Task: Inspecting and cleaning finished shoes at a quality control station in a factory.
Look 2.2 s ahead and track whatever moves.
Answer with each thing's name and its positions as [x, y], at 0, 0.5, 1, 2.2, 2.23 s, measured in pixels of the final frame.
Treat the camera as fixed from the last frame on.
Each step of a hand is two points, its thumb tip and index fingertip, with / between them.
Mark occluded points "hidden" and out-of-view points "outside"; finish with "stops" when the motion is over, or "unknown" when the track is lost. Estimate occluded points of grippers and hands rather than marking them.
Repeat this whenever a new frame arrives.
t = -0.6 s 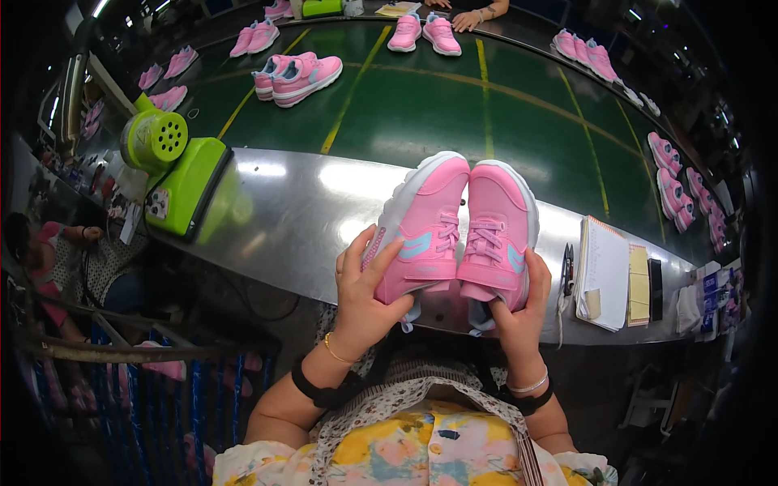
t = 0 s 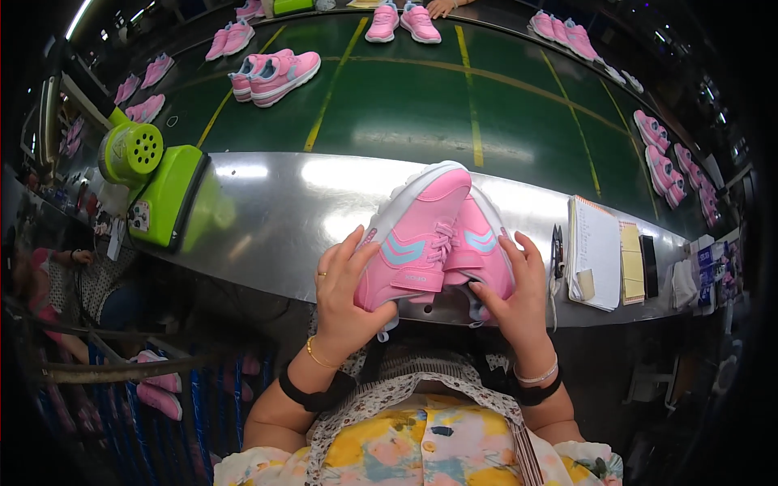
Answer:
pink sneaker with blue stripes: [413, 241] [273, 202] [80, 250] [327, 384] [332, 385]
pink sneaker with blue stripes: [479, 253] [451, 253] stops
small black thread snips: [557, 253] [559, 257] [553, 237] [463, 346] [461, 351]
left hand: [381, 298]/[376, 246] [267, 266]/[242, 223] [86, 270]/[70, 268] [269, 394]/[305, 359] [272, 395]/[308, 362]
right hand: [483, 285]/[504, 242] [558, 258]/[563, 241] [553, 247]/[554, 231] [466, 357]/[452, 316] [464, 363]/[449, 326]

